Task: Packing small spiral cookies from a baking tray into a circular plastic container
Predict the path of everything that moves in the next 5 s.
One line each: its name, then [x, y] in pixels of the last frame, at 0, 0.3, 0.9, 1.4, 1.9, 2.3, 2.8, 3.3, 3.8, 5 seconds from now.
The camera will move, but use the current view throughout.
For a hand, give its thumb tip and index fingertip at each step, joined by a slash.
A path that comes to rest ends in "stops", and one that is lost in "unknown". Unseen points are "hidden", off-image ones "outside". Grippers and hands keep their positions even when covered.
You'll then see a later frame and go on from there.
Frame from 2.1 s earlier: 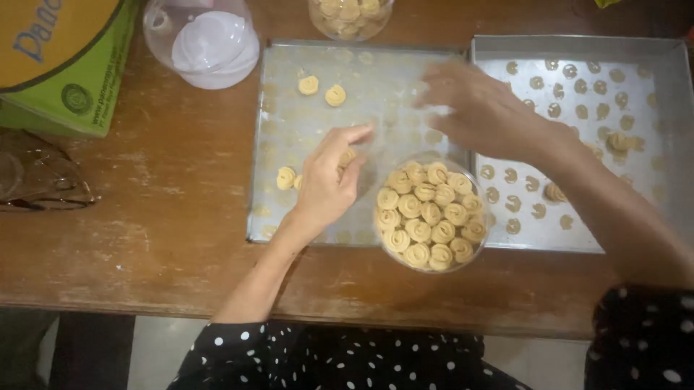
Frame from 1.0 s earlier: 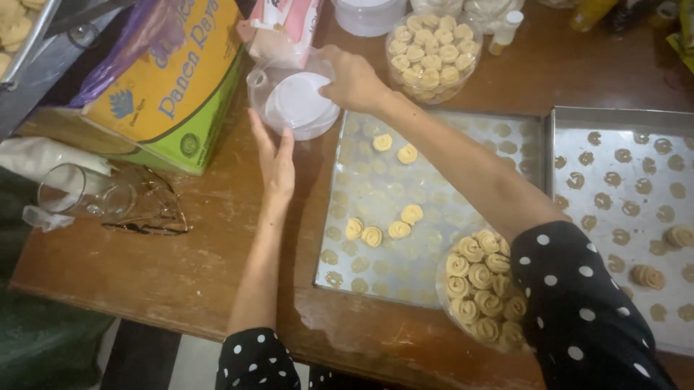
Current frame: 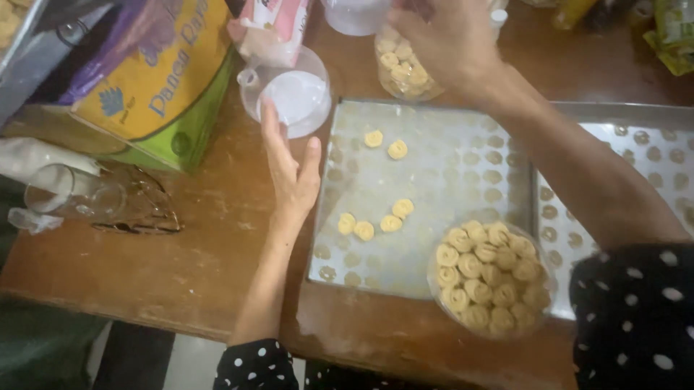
clear round plastic lid: [382, 32] [416, 137] [491, 270] [499, 274] [459, 250] [429, 241] [426, 240] [428, 240] [427, 240] [486, 266]
left hand: [314, 139]/[268, 103] [380, 189]/[334, 138] [463, 299]/[422, 232] [482, 317]/[448, 236] [402, 252]/[388, 206] [389, 248]/[380, 206] [385, 247]/[377, 208] [383, 246]/[375, 208] [383, 247]/[375, 209] [446, 273]/[425, 221]
right hand: [402, 28]/[407, 35] [479, 159]/[474, 122] [554, 279]/[548, 232] [557, 273]/[551, 236] [544, 250]/[524, 205] [549, 292]/[540, 258] [549, 289]/[539, 267] [529, 288]/[515, 277] [521, 283]/[519, 279] [541, 284]/[535, 231]

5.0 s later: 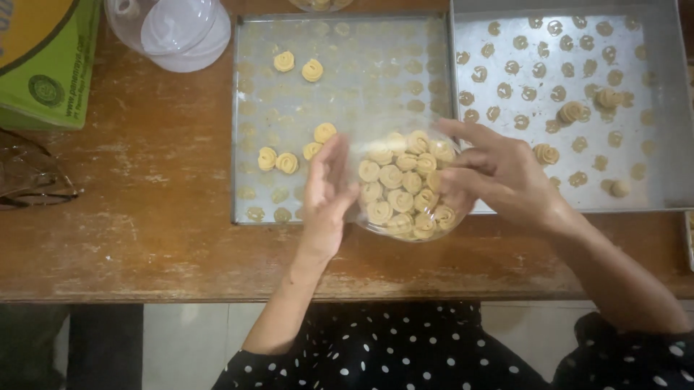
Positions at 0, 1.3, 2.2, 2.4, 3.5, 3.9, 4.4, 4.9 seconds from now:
clear round plastic lid: [403, 173] [417, 181] [403, 183] [406, 186] [406, 186] [406, 186] [406, 186] [405, 180]
left hand: [361, 184]/[335, 136] [398, 193]/[391, 140] [370, 198]/[342, 136] [318, 121]/[296, 74] outside outside outside [383, 248]/[361, 158]
right hand: [447, 176]/[441, 126] [474, 178]/[459, 144] [459, 175]/[448, 134] [447, 65]/[437, 56] outside outside outside [442, 165]/[434, 128]

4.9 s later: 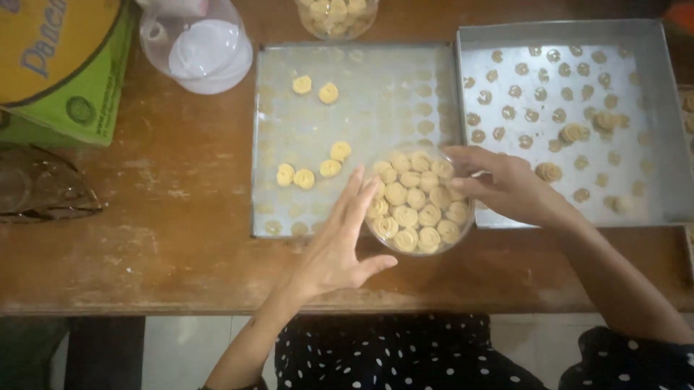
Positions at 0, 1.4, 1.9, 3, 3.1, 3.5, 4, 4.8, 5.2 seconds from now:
round plastic container full of cookies: [419, 202] [363, 59] outside outside outside stops
clear round plastic lid: [419, 199] [363, 53] outside outside outside stops
clear plastic container with white paper liner: [201, 47] [201, 47] [201, 47] [201, 47] [201, 47] [201, 40] [195, 27] [352, 78] [345, 82]
clear round plastic lid: [192, 35] [192, 35] [192, 35] [192, 35] [192, 35] [193, 26] [188, 14] [356, 74] [351, 76]
left hand: [400, 264]/[378, 178] [368, 127]/[315, 36] [342, 21]/outside [335, 12]/outside [326, 33]/outside [197, 63]/[136, 47] [189, 68]/[129, 43] [343, 131]/[292, 82] [327, 130]/[285, 86]
right hand: [453, 185]/[444, 151] [389, 27]/outside outside unknown

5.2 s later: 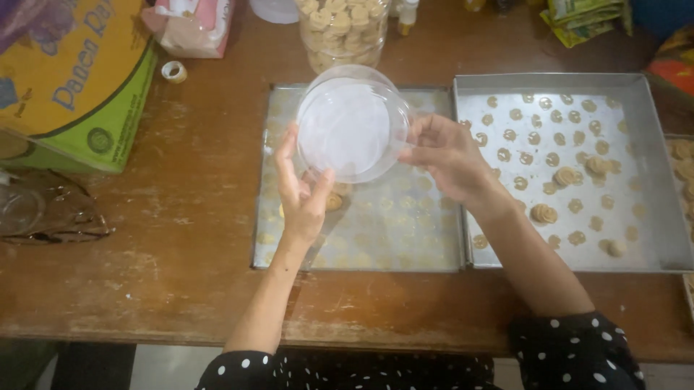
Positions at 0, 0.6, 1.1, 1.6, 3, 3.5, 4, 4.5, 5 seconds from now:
clear plastic container with white paper liner: [349, 126] [334, 128] [267, 121] [257, 122] [277, 130] [329, 139] [328, 147] [357, 160] [388, 177]
clear round plastic lid: [356, 121] [355, 163] [427, 17] hidden hidden hidden hidden hidden hidden
small spiral cookie: [334, 132] [334, 132] [334, 132] [334, 132] hidden hidden [417, 183] [425, 176] [376, 222]
small spiral cookie: [307, 118] [307, 118] [307, 118] hidden hidden [394, 177] stops
left hand: [331, 170]/[294, 129] [297, 159]/[270, 132] [234, 159]/[218, 135] [221, 162]/[215, 138] [228, 170]/[236, 141] [279, 170]/[286, 138] [275, 158]/[287, 136] [321, 179]/[313, 146] [353, 194]/[336, 151]
right hand: [396, 155]/[408, 137] [397, 173]/[410, 161] [449, 39]/[469, 31] [374, 16]/[368, 16] [334, 136]/[329, 119] [398, 186]/[388, 168] [414, 191]/[415, 178] [427, 176]/[423, 168] [381, 219]/[379, 217]

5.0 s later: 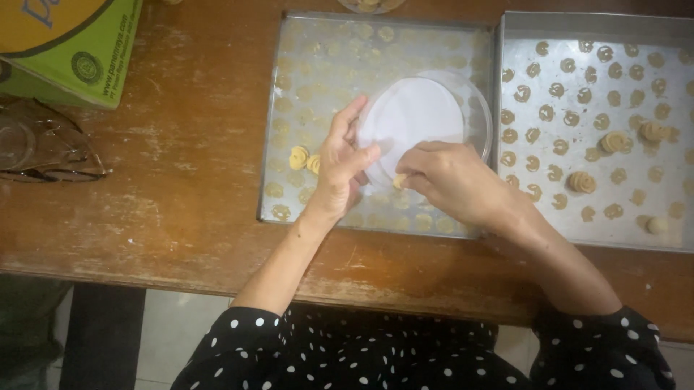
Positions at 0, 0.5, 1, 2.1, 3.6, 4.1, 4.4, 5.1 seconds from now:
clear plastic container with white paper liner: [421, 130] [351, 98] [351, 110] [395, 133] [406, 148] [419, 168] [415, 164] [388, 146]
small spiral cookie: [400, 181] [358, 152] [349, 162] [372, 194] [389, 197] [392, 213] [389, 211] [380, 195]
small spiral cookie: [428, 131] [428, 131] [431, 139] [359, 178] [374, 182] [379, 195] [376, 194] [364, 182]
small spiral cookie: hidden hidden hidden hidden [421, 138] [372, 172] [370, 172] [348, 165]
left hand: [379, 147]/[361, 96] [298, 110]/[298, 76] [294, 113]/[294, 86] [344, 133]/[341, 104] [359, 138]/[356, 112] [375, 149]/[369, 117] [372, 149]/[366, 116] [338, 132]/[335, 107]
right hand: [406, 178]/[404, 176] [460, 118]/[451, 104] [434, 142]/[431, 132] [362, 174]/[360, 171] [426, 137]/[419, 131] [373, 167]/[373, 155] [374, 167]/[375, 154] [394, 121]/[383, 112]

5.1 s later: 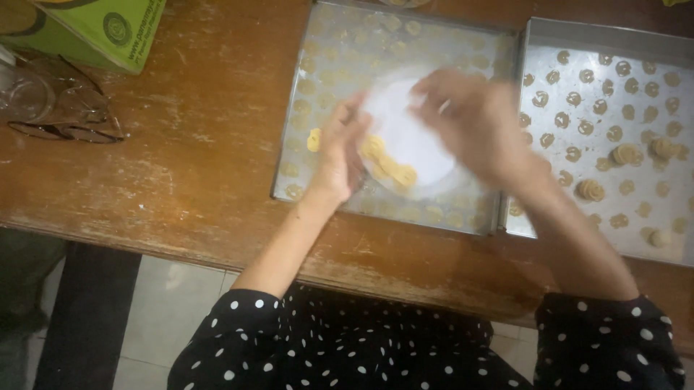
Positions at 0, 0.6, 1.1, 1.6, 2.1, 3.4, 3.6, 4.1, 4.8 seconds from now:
clear plastic container with white paper liner: [412, 132] [327, 69] [344, 76] [412, 134] [404, 127] [324, 63] [322, 64] [396, 120] [414, 144]
small spiral cookie: [404, 175] [340, 123] [353, 131] [400, 174] [394, 170] [341, 116] [341, 118] [388, 168] [398, 184]
small spiral cookie: [386, 165] [317, 122] [330, 128] [380, 166] [374, 161] [317, 117] [318, 118] [368, 158] [382, 172]
small spiral cookie: [372, 147] [298, 108] [310, 114] [369, 148] [360, 144] [296, 109] [296, 110] [356, 141] [369, 153]
small spiral cookie: hidden [363, 145] [443, 104] [372, 112] hidden [282, 90] [283, 91] [353, 120] [372, 132]
small spiral cookie: [333, 149] [333, 149] [333, 149] hidden hidden [341, 145] [360, 154] [410, 118] [387, 121]
left hand: [366, 112]/[362, 90] [264, 79]/[274, 53] [285, 87]/[291, 63] [365, 116]/[361, 94] [357, 112]/[354, 90] [257, 81]/[264, 58] [259, 81]/[266, 59] [345, 107]/[348, 94] [370, 120]/[373, 101]
right hand: [423, 106]/[414, 97] [363, 149]/[353, 135] [440, 112]/[429, 97] [373, 118]/[370, 104] [360, 122]/[368, 115] [343, 155]/[337, 135] [362, 157]/[362, 148] [410, 125]/[404, 111] [395, 124]/[396, 119]

